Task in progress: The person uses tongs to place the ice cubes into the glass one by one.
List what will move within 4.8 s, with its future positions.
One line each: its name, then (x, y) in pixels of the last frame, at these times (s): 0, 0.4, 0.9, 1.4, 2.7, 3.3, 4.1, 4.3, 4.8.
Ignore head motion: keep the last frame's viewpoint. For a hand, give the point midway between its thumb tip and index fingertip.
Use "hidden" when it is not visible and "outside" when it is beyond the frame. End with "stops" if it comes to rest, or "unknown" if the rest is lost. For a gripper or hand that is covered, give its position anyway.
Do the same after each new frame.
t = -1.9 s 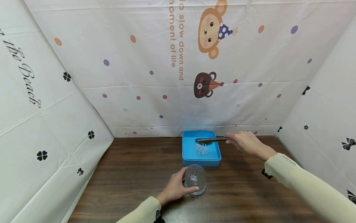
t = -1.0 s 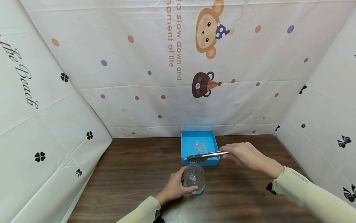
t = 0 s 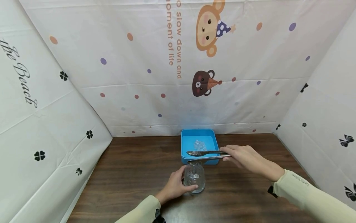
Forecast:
metal tongs: (209, 155) (209, 155) (211, 148) (214, 140) (212, 140) (213, 141) (212, 142) (213, 141) (213, 138)
right hand: (224, 156) (223, 157) (225, 152) (226, 146) stops

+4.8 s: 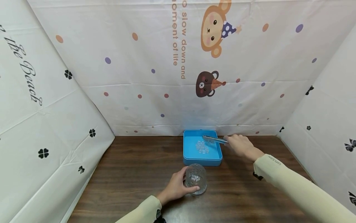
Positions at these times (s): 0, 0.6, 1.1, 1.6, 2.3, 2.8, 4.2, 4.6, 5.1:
metal tongs: (215, 139) (216, 137) (214, 137) (213, 141) (213, 155) (212, 160) (214, 160) (214, 159) (214, 150)
clear ice cube: (209, 142) (207, 140) (204, 140) (201, 144) (198, 158) (197, 164) hidden hidden hidden
right hand: (227, 145) (231, 142) (229, 142) (228, 146) (227, 158) (227, 164) (227, 164) (226, 164) (228, 154)

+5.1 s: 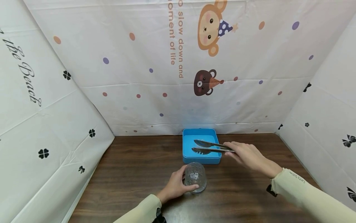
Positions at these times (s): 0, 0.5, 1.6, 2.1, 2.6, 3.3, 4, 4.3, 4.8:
metal tongs: (213, 148) (213, 145) (209, 145) (208, 145) (207, 146) (206, 147) (207, 142) (208, 140) (211, 139)
right hand: (227, 152) (225, 148) (219, 147) (218, 147) (218, 147) (217, 148) (218, 143) (220, 141) (224, 141)

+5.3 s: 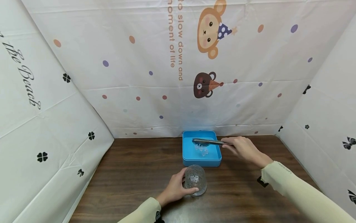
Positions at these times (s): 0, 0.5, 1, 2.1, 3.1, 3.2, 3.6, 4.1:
metal tongs: (211, 142) (210, 153) (210, 162) (211, 161) (213, 146) (213, 146) (212, 147) (211, 149)
clear ice cube: (199, 145) (195, 156) (195, 165) hidden hidden hidden hidden hidden
right hand: (224, 145) (225, 155) (224, 165) (224, 165) (226, 148) (225, 148) (224, 149) (223, 151)

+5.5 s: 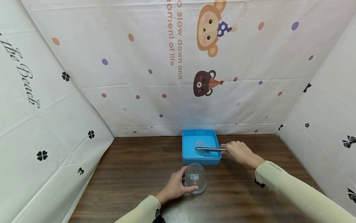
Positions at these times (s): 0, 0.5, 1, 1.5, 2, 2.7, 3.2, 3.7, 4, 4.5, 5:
metal tongs: (211, 149) (211, 147) (213, 141) (211, 132) (211, 132) (213, 140) (214, 153) (213, 159) stops
clear ice cube: hidden hidden (201, 144) (200, 136) (199, 136) (198, 145) (197, 158) (196, 164) (196, 164) hidden hidden
right hand: (223, 152) (224, 150) (225, 143) (224, 135) (223, 136) (226, 143) (227, 155) (226, 161) stops

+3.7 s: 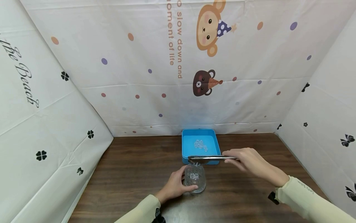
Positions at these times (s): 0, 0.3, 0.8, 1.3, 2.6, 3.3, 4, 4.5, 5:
metal tongs: (212, 158) (212, 158) (212, 156) (213, 156) (214, 141) (214, 145) (215, 146) (215, 142) (214, 137)
right hand: (226, 160) (226, 160) (225, 158) (225, 159) (226, 147) (227, 152) (227, 153) (228, 150) (227, 145)

